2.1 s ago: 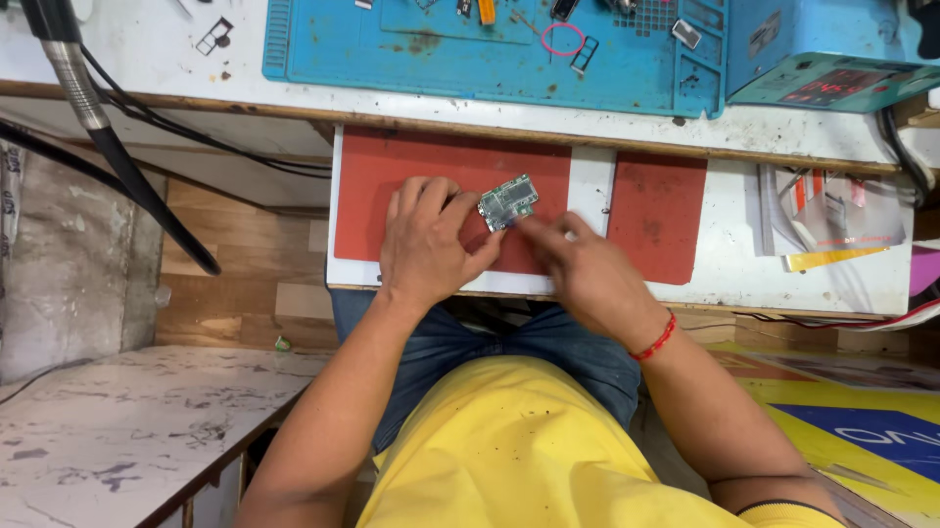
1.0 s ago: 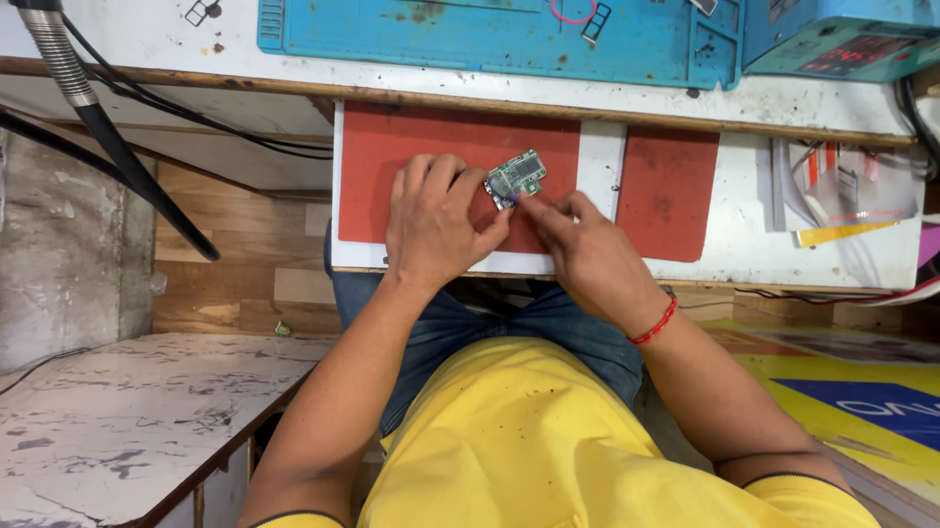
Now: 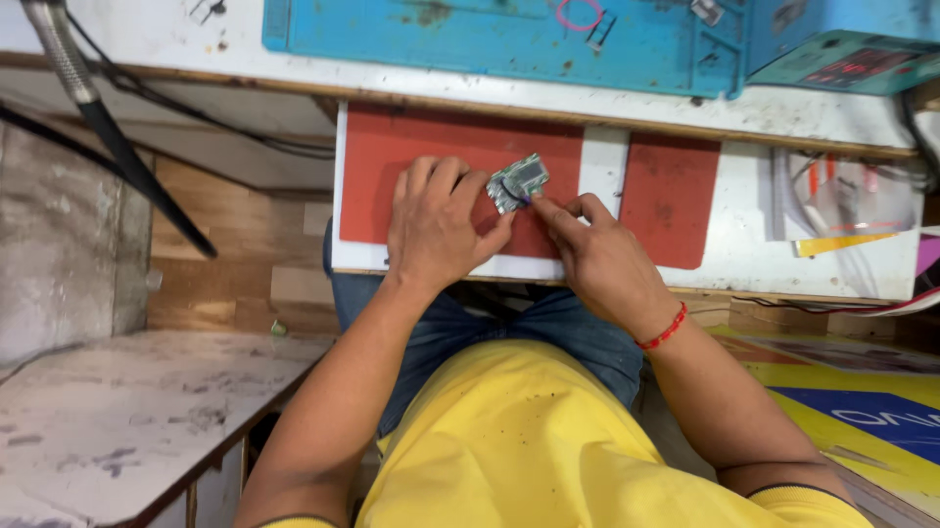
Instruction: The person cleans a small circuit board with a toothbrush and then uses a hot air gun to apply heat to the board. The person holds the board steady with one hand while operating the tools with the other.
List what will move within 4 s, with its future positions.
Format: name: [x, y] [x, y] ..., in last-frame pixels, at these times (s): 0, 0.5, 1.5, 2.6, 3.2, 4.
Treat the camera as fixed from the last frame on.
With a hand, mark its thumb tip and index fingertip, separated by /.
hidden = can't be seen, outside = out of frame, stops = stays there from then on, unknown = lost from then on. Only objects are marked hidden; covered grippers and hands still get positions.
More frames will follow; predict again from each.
purple toothbrush: [524, 195] [526, 198] [529, 185] [526, 195] [516, 214] [536, 200]
right hand: [563, 230]/[541, 187] [568, 234]/[546, 193] [569, 227]/[542, 182] [562, 224]/[537, 188] [572, 247]/[538, 198] [569, 243]/[547, 201]

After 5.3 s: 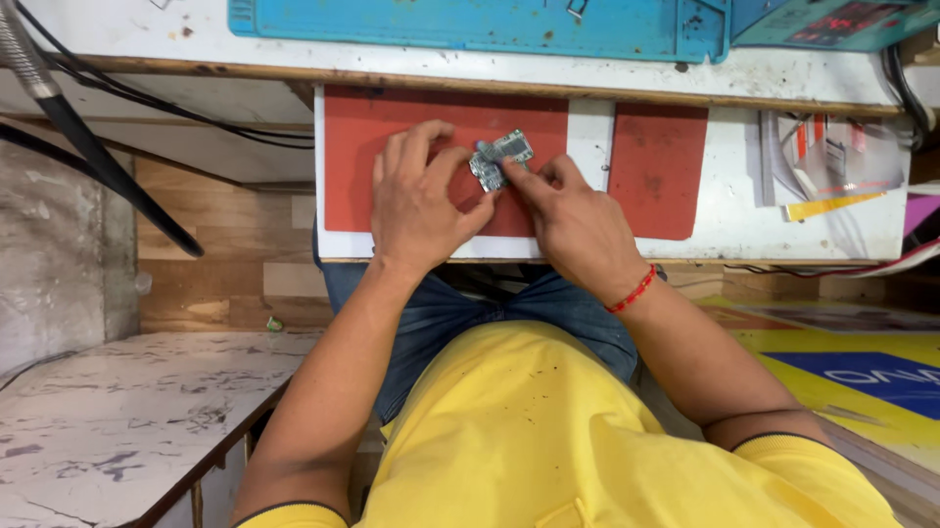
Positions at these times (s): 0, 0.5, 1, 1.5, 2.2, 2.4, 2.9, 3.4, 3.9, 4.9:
small green circuit board: [501, 158] [504, 155] [501, 158] [500, 156] [515, 134] [514, 134] [480, 184] [479, 182] [483, 164] [482, 166]
purple toothbrush: [495, 157] [501, 177] [510, 176] [526, 154] [536, 143] [557, 141] [499, 157] [492, 200] [474, 192] [507, 145]
left hand: [489, 198]/[470, 161] [493, 193]/[472, 154] [490, 193]/[466, 158] [490, 195]/[466, 158] [498, 195]/[466, 144] [515, 165]/[481, 112] [476, 212]/[449, 182] [480, 213]/[448, 176] [479, 205]/[452, 165] [476, 200]/[448, 166]
right hand: [537, 213]/[507, 171] [546, 209]/[517, 165] [555, 210]/[524, 163] [548, 201]/[527, 159] [559, 192]/[542, 148] [574, 171]/[568, 135] [529, 205]/[511, 162] [539, 224]/[509, 185] [527, 222]/[490, 179] [536, 203]/[509, 155]

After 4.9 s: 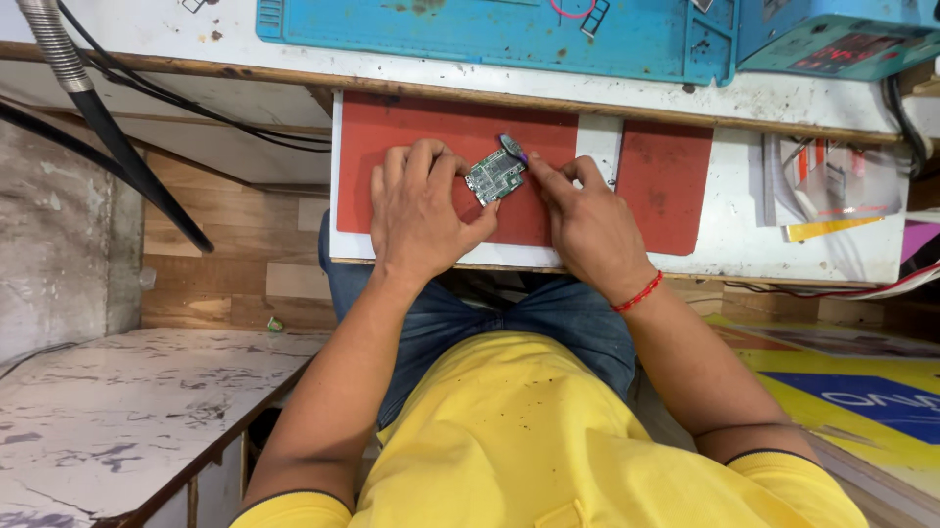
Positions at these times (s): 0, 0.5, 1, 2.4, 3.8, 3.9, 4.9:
purple toothbrush: [521, 155] [499, 176] [511, 183] [497, 165] [510, 180] [506, 195] [516, 166]
right hand: [547, 212]/[523, 165] [534, 208]/[510, 170] [555, 217]/[528, 174] [538, 214]/[508, 175] [546, 226]/[520, 184] [544, 226]/[515, 185] [542, 209]/[519, 171]

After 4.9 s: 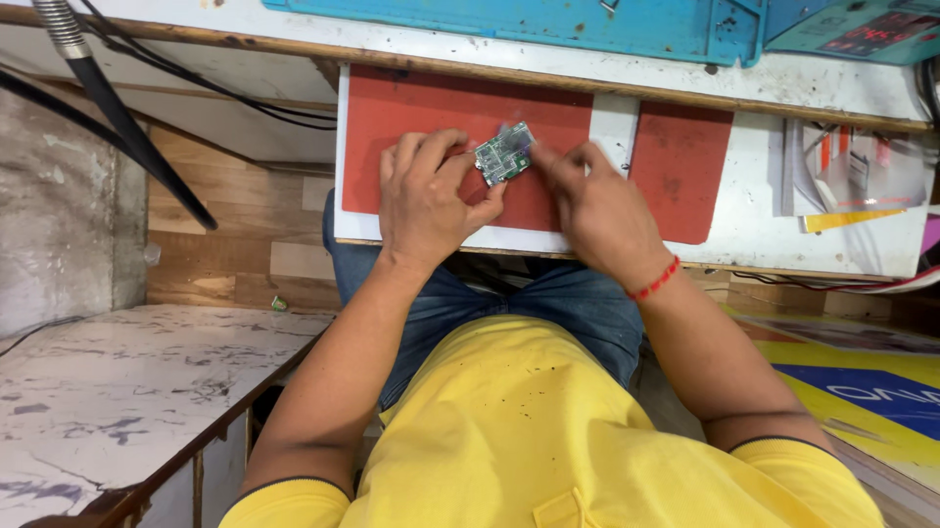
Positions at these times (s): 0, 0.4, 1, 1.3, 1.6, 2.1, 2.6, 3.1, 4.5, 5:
purple toothbrush: [526, 145] [530, 150] [528, 152] [522, 154] [529, 129] [510, 142] [539, 146] [493, 170] [526, 155] [531, 157]
right hand: [551, 191]/[529, 150] [560, 200]/[532, 157] [553, 197]/[530, 154] [559, 200]/[531, 153] [551, 178]/[532, 138] [552, 194]/[525, 154] [565, 199]/[540, 150] [529, 203]/[504, 163] [554, 199]/[536, 164] [560, 218]/[534, 171]

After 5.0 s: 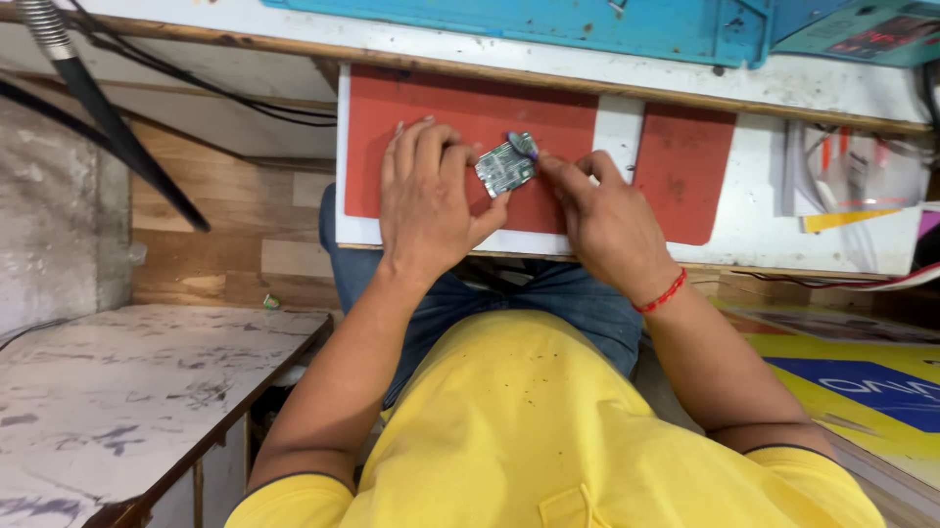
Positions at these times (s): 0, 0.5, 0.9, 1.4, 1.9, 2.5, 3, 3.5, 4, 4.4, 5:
purple toothbrush: [530, 154] [522, 149] [496, 174] [507, 169] [512, 158] [496, 173] [505, 180] [500, 176] [508, 172] [517, 166] [530, 143]
right hand: [559, 215]/[533, 168] [544, 195]/[524, 159] [542, 207]/[517, 164] [544, 195]/[520, 160] [541, 189]/[521, 153] [529, 201]/[507, 164] [545, 206]/[522, 165] [553, 203]/[521, 163] [548, 205]/[524, 165] [548, 200]/[526, 163] [555, 187]/[535, 149]

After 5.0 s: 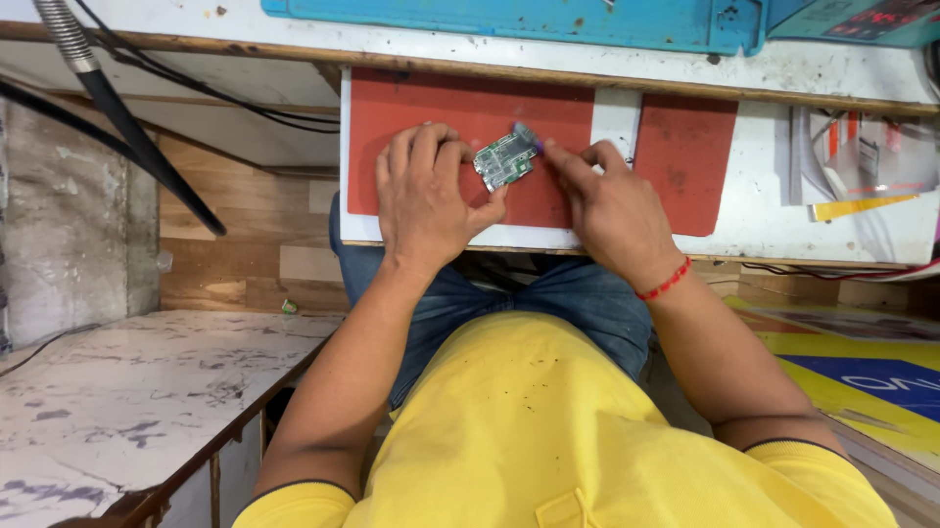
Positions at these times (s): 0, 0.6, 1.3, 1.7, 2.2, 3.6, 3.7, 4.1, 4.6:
purple toothbrush: [536, 147] [505, 176] [533, 159] [517, 155] [528, 138] [528, 144] [518, 165] [507, 153] [528, 148]
right hand: [563, 189]/[541, 152] [541, 204]/[519, 164] [566, 217]/[535, 168] [558, 192]/[531, 150] [554, 182]/[532, 145] [554, 189]/[530, 151] [547, 204]/[517, 162] [545, 198]/[515, 158] [556, 192]/[531, 151]

